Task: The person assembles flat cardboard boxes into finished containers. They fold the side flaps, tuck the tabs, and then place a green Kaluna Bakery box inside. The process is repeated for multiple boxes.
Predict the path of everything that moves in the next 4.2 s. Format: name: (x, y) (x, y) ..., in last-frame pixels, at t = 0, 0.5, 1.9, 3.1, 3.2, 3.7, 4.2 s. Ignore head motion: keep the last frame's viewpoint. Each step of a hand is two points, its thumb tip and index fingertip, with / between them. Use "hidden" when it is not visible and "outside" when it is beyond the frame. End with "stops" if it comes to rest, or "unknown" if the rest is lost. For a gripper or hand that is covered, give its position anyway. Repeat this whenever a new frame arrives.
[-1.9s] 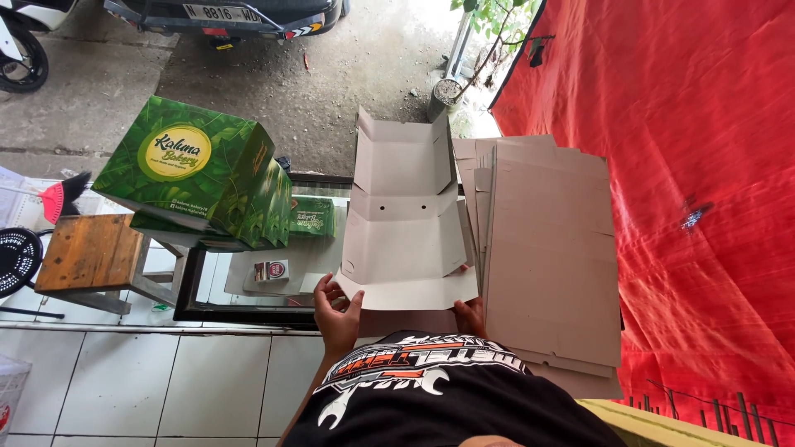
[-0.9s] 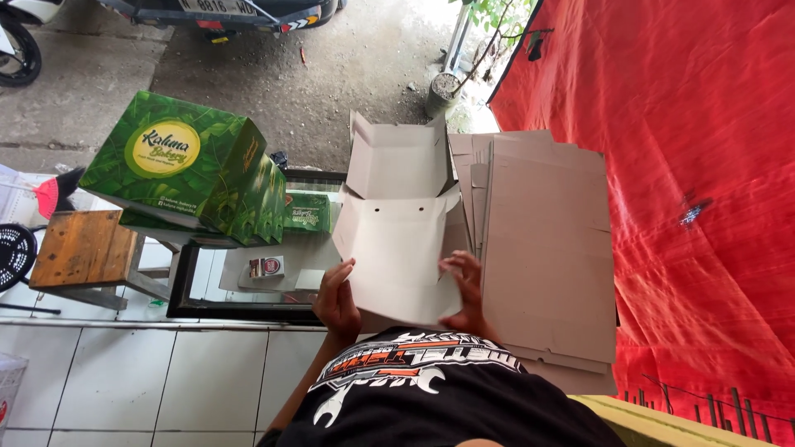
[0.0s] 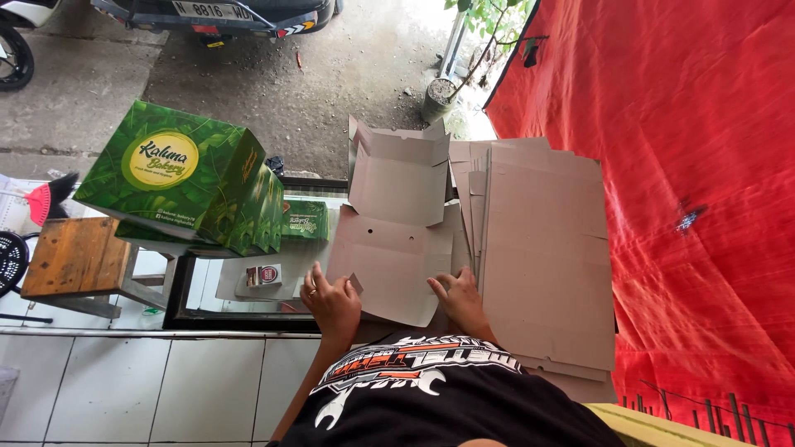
green Kaluna Bakery folding box with plain cardboard interior: (393, 227) (405, 220) (396, 216) stops
left hand: (347, 281)/(342, 278) (368, 292)/(372, 274) (437, 294)/(431, 296) (430, 297)/(435, 278) (430, 296)/(436, 277) (432, 298)/(437, 278) (432, 302)/(440, 282)
right hand: (429, 282)/(433, 279) (438, 260)/(452, 281) (448, 278)/(446, 292) (444, 282)/(443, 287) (443, 282)/(441, 287) (450, 280)/(447, 277) (440, 285)/(439, 286)

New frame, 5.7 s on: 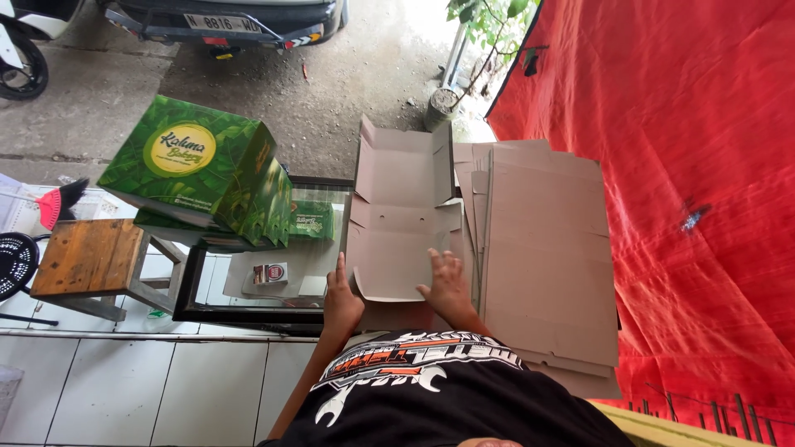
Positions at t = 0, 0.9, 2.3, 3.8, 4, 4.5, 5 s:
left hand: (351, 298)/(339, 252) (364, 291)/(366, 294) (376, 300)/(374, 298) (372, 288)/(368, 286) (377, 289)/(374, 288) (376, 283)/(367, 274) (370, 296)/(366, 282)
right hand: (421, 287)/(436, 247) (374, 288)/(373, 284) (375, 299)/(385, 300) (379, 286)/(382, 287) (377, 287)/(381, 288) (386, 273)/(386, 268) (454, 245)/(458, 242)

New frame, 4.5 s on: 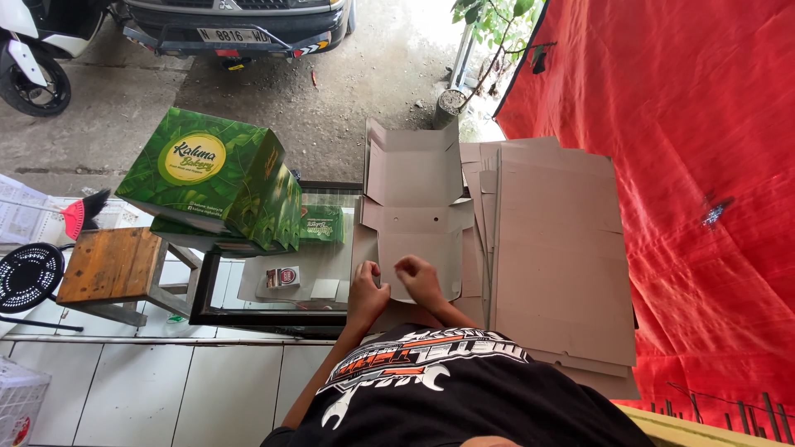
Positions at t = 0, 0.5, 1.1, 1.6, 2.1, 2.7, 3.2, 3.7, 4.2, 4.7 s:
green Kaluna Bakery folding box with plain cardboard interior: (416, 215) (415, 222) (411, 232) (410, 235) (408, 236) (409, 241) (413, 256) (413, 249) (414, 248) (423, 244)
left hand: (386, 284)/(376, 275) (380, 297)/(375, 283) (385, 265)/(368, 249) (362, 261)/(351, 245) (392, 259)/(381, 241) (371, 239)/(381, 242) (368, 270)/(372, 261) (376, 257)/(374, 236) (375, 282)/(376, 261) (445, 259)/(448, 259)
right hand: (395, 274)/(395, 269) (463, 244)/(467, 241) (453, 257)/(465, 248) (444, 263)/(462, 247) (430, 263)/(432, 238) (438, 263)/(435, 247) (449, 281)/(447, 274) (451, 268)/(450, 243) (454, 265)/(450, 240) (452, 273)/(461, 251)

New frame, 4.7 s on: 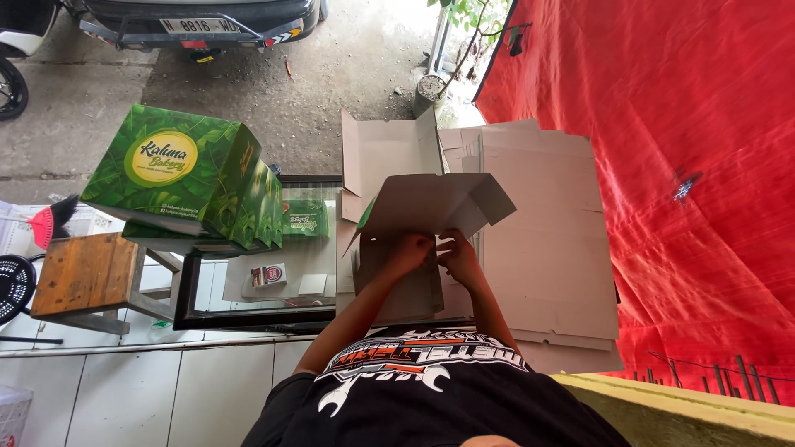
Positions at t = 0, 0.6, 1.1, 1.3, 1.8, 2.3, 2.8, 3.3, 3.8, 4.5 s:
green Kaluna Bakery folding box with plain cardboard interior: (405, 232) (399, 236) (399, 232) (398, 232) (399, 229) (399, 230) (394, 228) stops
left hand: (428, 245)/(430, 245) (429, 242)/(427, 238) (431, 241)/(429, 236) (430, 241)/(428, 237) (431, 241)/(430, 237) (433, 244)/(429, 247) (427, 235)/(426, 234) (415, 245)/(419, 242) (343, 249)/(335, 250) (359, 249)/(350, 239)
right hand: (435, 259)/(443, 236) (434, 247)/(434, 242) (439, 240)/(444, 235) (436, 247)/(442, 238) (433, 246)/(441, 236) (434, 245)/(437, 235) (430, 234)/(436, 229) (424, 236)/(428, 231) (418, 240)/(424, 250) (435, 257)/(449, 252)

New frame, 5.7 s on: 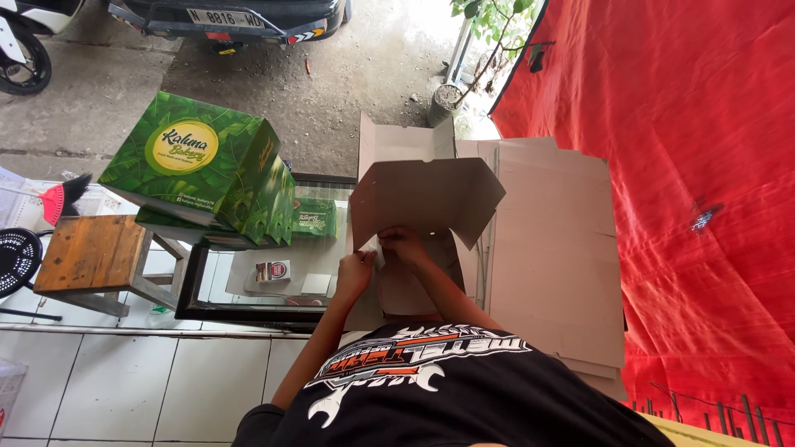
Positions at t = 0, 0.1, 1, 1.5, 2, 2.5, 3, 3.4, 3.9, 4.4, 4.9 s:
green Kaluna Bakery folding box with plain cardboard interior: (417, 230) (418, 231) (414, 233) (417, 235) (412, 231) (418, 232) (421, 241) (425, 235) (410, 231) (408, 236) (405, 244)
left hand: (377, 251)/(372, 257) (373, 251)/(369, 259) (371, 247)/(374, 245) (374, 242)/(371, 256) (378, 235)/(368, 237) (380, 245)/(375, 243) (377, 239)/(372, 242) (373, 225)/(356, 210) (381, 241)/(380, 234) (423, 251)/(424, 242) (434, 268)/(432, 253)
right hand: (383, 242)/(381, 235) (383, 242)/(382, 235) (380, 242)/(379, 242) (389, 230)/(390, 229) (468, 258)/(471, 254) (419, 214)/(425, 210) (454, 237)/(458, 235) (497, 229)/(540, 214) (454, 246)/(461, 237) (448, 259)/(465, 250) (450, 258)/(456, 255)

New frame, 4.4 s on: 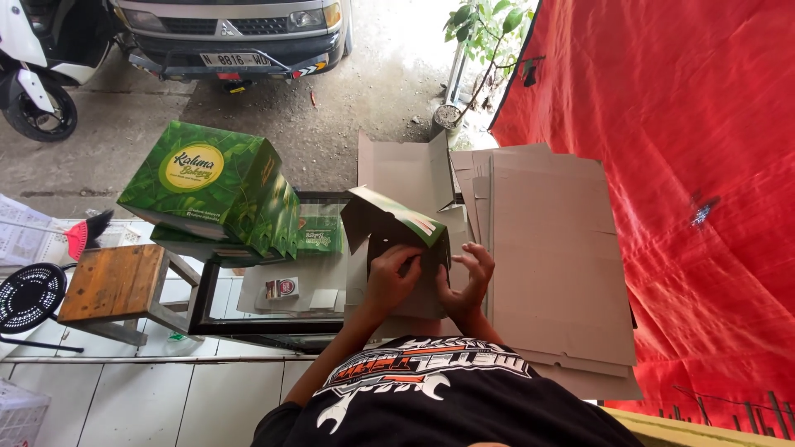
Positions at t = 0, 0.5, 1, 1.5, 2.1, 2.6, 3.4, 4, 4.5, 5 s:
green Kaluna Bakery folding box with plain cardboard interior: (402, 245) (401, 253) (400, 255) (400, 257) (401, 256) (401, 261) (413, 249) (396, 244) (415, 233) (437, 243)
left hand: (418, 259)/(419, 250) (431, 276)/(428, 260) (433, 280)/(430, 262) (431, 276)/(431, 265) (434, 275)/(430, 262) (437, 277)/(434, 263) (376, 251)/(360, 246) (387, 260)/(366, 259) (415, 283)/(411, 280) (404, 265)/(396, 260)
right hand: (442, 266)/(458, 255) (446, 265)/(451, 262) (444, 274)/(449, 271) (440, 273)/(444, 268) (453, 266)/(453, 262) (442, 273)/(440, 265) (481, 239)/(488, 235) (462, 244)/(464, 249) (447, 269)/(448, 257) (453, 275)/(452, 270)

